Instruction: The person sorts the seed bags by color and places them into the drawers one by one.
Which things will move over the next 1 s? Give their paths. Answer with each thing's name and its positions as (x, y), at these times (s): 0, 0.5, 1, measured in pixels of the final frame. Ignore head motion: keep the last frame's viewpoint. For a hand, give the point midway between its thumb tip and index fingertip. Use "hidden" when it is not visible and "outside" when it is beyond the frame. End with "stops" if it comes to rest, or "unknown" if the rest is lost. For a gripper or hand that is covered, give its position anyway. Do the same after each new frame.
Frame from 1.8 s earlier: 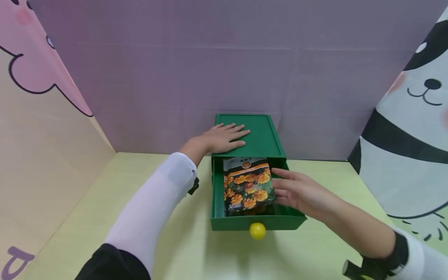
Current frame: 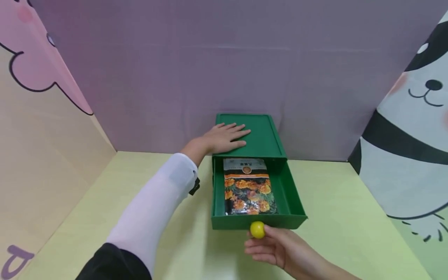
green drawer with yellow knob: hidden (253, 186) (250, 171)

